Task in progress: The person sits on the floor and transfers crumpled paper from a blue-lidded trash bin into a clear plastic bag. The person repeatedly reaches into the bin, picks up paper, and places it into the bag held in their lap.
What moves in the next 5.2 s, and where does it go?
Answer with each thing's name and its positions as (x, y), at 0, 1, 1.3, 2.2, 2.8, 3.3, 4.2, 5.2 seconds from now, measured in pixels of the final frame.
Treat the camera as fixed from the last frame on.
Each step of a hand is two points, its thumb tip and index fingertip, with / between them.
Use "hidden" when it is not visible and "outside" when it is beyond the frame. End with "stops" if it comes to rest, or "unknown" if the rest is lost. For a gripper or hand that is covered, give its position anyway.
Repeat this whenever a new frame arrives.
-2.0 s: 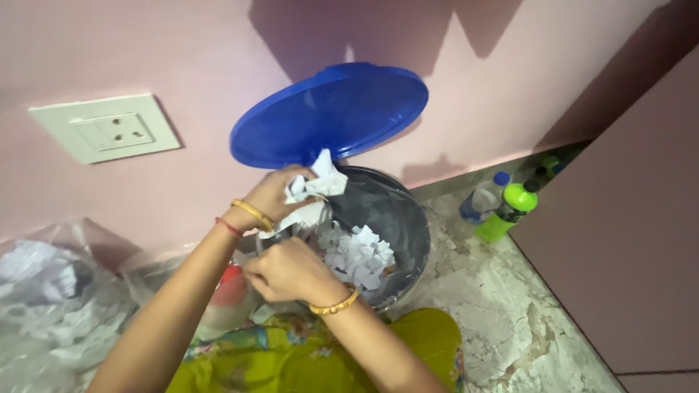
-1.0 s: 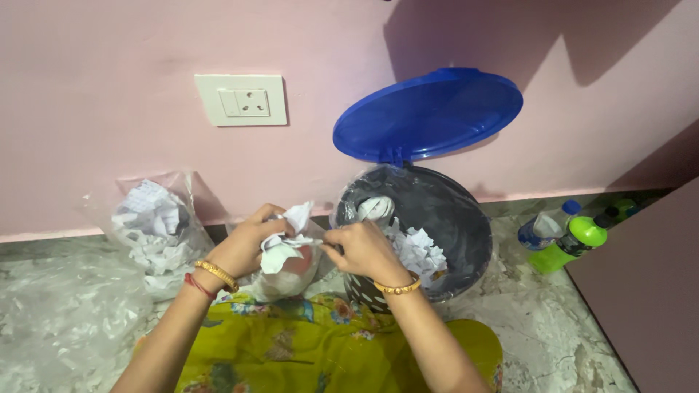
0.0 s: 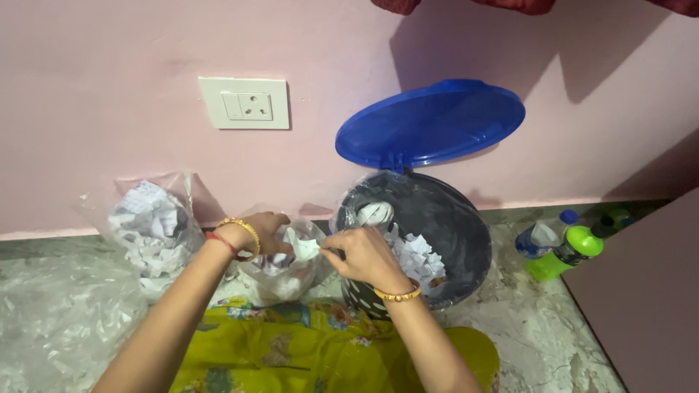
left hand: (292, 252)/(288, 221) (263, 258)/(261, 254) (284, 272)/(292, 260) (297, 260)/(307, 258) (278, 259)/(279, 259) (294, 261)/(298, 259) (270, 260)/(285, 256) (341, 203)/(343, 199)

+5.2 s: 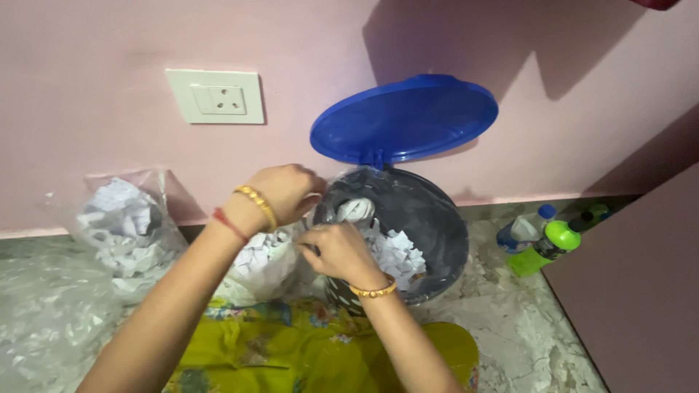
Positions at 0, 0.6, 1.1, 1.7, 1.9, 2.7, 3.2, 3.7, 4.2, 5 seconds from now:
bunch of crumpled white paper: hidden hidden hidden hidden hidden hidden hidden (408, 273) (402, 233) (272, 244)
small clear plastic bag: (259, 267) (253, 256) (253, 257) (257, 257) (254, 257) (257, 260) (257, 256) (266, 256) (259, 250) (267, 275)
left hand: (316, 200)/(319, 195) (402, 272)/(411, 259) (407, 292)/(418, 280) (409, 285)/(423, 274) (405, 285)/(419, 274) (407, 275)/(425, 264) (392, 286)/(411, 278) (398, 277)/(419, 269) (404, 234)/(422, 216) (264, 248)/(277, 233)
right hand: (303, 248)/(301, 244) (298, 251)/(302, 250) (296, 251)/(302, 250) (300, 251)/(304, 249) (299, 251)/(303, 248) (299, 252)/(304, 250) (302, 250)/(305, 246) (305, 256)/(308, 251) (307, 253)/(308, 231) (298, 265)/(303, 250)

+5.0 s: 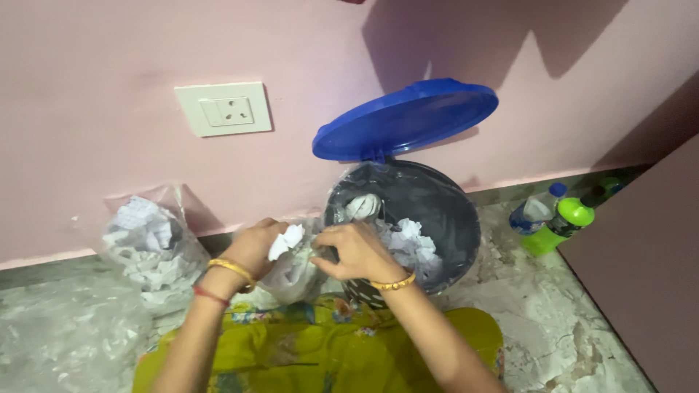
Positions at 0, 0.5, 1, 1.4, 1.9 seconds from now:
bunch of crumpled white paper: (287, 243) (291, 254) (291, 257) (303, 262) (303, 273)
left hand: (281, 248)/(291, 233) (278, 266)/(281, 233) (266, 277)/(268, 279) (284, 294)/(293, 290) (291, 289)/(299, 284)
right hand: (315, 261)/(318, 247) (324, 268)/(328, 259) (315, 293)/(315, 306) (310, 286)/(306, 295) (306, 301)/(304, 314)

